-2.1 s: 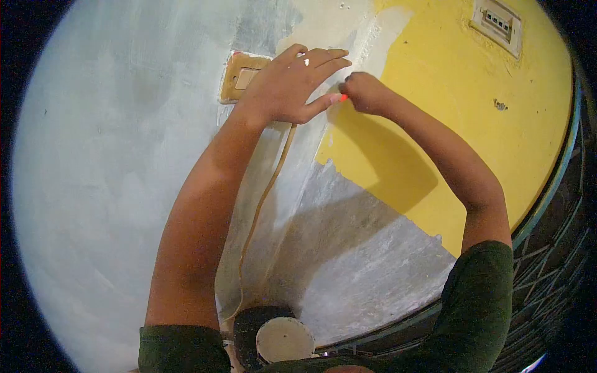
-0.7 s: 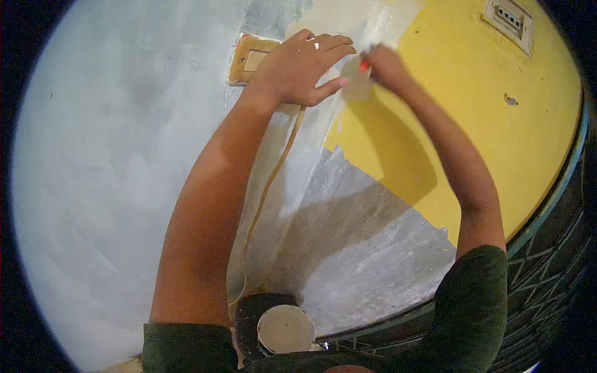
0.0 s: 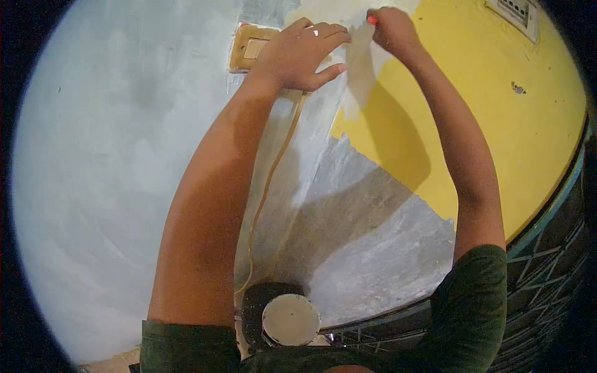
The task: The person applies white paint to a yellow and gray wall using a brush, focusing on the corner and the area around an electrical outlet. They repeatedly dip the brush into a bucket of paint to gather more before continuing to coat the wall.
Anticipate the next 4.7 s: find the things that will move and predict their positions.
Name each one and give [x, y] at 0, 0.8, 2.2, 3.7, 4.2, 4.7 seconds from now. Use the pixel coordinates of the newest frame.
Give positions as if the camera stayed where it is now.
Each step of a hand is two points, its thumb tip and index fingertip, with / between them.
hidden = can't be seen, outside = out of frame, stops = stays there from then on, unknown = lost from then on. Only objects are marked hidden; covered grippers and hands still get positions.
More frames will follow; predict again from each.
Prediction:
paintbrush with orange-red handle: [374, 21] [369, 32] [353, 91] [366, 59] outside [391, 25]
left hand: [341, 63]/[344, 39] [341, 67]/[344, 44] [341, 69]/[338, 52] [337, 66]/[340, 44] stops
right hand: [375, 30]/[371, 24] [373, 41]/[370, 32] [345, 93]/[353, 94] [372, 65]/[365, 63] outside [396, 30]/[392, 30]

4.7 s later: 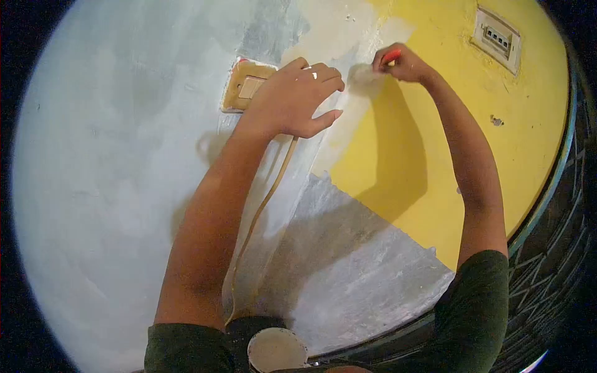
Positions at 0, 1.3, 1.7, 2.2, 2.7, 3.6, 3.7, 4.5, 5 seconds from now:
paintbrush with orange-red handle: [381, 65] [391, 29] [377, 53] [402, 14] [402, 11] [358, 98] [375, 81] [341, 106] [342, 127]
right hand: [384, 70]/[382, 70] [400, 31]/[394, 28] [374, 58]/[371, 56] [406, 10]/[404, 10] [405, 11]/[404, 10] [366, 112]/[360, 105] [376, 94]/[375, 88] [344, 123]/[344, 113] [334, 136]/[332, 135]

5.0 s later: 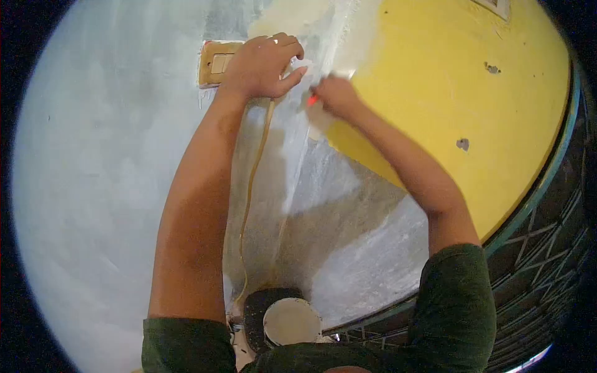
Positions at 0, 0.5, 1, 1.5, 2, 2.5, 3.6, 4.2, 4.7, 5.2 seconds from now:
paintbrush with orange-red handle: [327, 88] [318, 132] [318, 138] [307, 323] [294, 332] [290, 332] [284, 329] [281, 324] [289, 319] [313, 302]
left hand: [303, 69]/[296, 58] [323, 102]/[332, 79] [300, 307]/[308, 291] [277, 349]/[280, 339] [284, 360]/[286, 350] [279, 355]/[277, 347] [284, 347]/[277, 342] [296, 340]/[287, 334] [297, 346]/[289, 338] [314, 317]/[307, 311]
right hand: [320, 98]/[318, 96] [320, 139]/[319, 134] [307, 151]/[306, 150] [303, 320]/[303, 318] [295, 327]/[293, 327] [290, 324]/[288, 324] [280, 325]/[280, 330] [281, 328]/[283, 328] [297, 322]/[291, 320] [316, 324]/[311, 314]

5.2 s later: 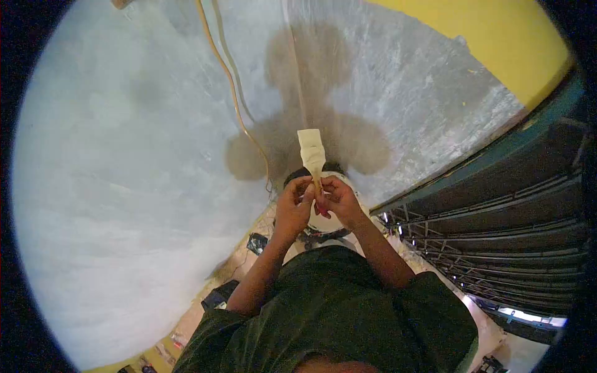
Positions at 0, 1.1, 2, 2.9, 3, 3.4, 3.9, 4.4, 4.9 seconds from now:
paintbrush with orange-red handle: [315, 168] [304, 55] [356, 51] hidden hidden hidden hidden hidden hidden
left hand: [314, 186]/[311, 180] [311, 87]/[303, 78] outside outside outside outside stops
right hand: [319, 196]/[316, 184] [329, 100]/[325, 68] [385, 85]/[367, 68] unknown

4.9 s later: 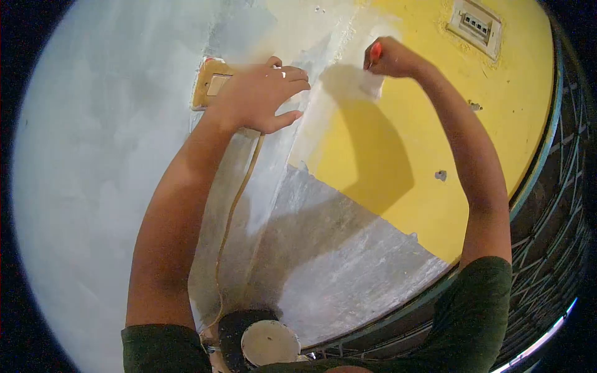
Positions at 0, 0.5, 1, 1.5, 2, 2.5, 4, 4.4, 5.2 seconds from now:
paintbrush with orange-red handle: [374, 71] [368, 85] [380, 41] [343, 85] [363, 15] [331, 76] [376, 46] [360, 58] [340, 40]
right hand: [372, 70]/[368, 66] [374, 92]/[365, 90] [380, 37]/[374, 36] [344, 93]/[341, 88] [363, 14]/[362, 12] [336, 80]/[328, 76] [378, 54]/[372, 46] [354, 57]/[356, 55] [341, 37]/[338, 38]

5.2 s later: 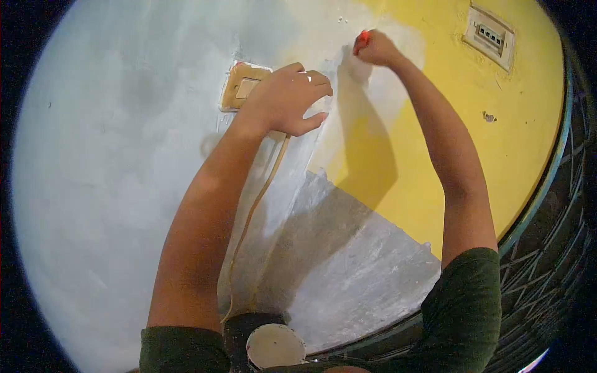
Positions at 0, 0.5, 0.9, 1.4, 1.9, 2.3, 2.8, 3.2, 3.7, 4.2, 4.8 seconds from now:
paintbrush with orange-red handle: [361, 50] [356, 63] [374, 52] [332, 147] [351, 101] [311, 161] [331, 142] [321, 154] [310, 182] [334, 109] [331, 131]
left hand: [321, 113]/[326, 94] [320, 113]/[326, 93] [320, 115]/[326, 94] [323, 112]/[324, 94] [322, 112]/[325, 96] [322, 112]/[324, 96] [324, 115]/[323, 98] [324, 117]/[321, 103] [327, 149]/[335, 133] [321, 283]/[329, 268] [318, 297]/[325, 281]
right hand: [361, 48]/[359, 49] [360, 72]/[355, 67] [374, 60]/[368, 57] [324, 158]/[323, 156] [351, 108]/[345, 103] [310, 169]/[313, 165] [317, 155]/[319, 150] [317, 155]/[319, 155] [300, 192]/[300, 190] [332, 119]/[329, 114] [327, 135]/[326, 133]

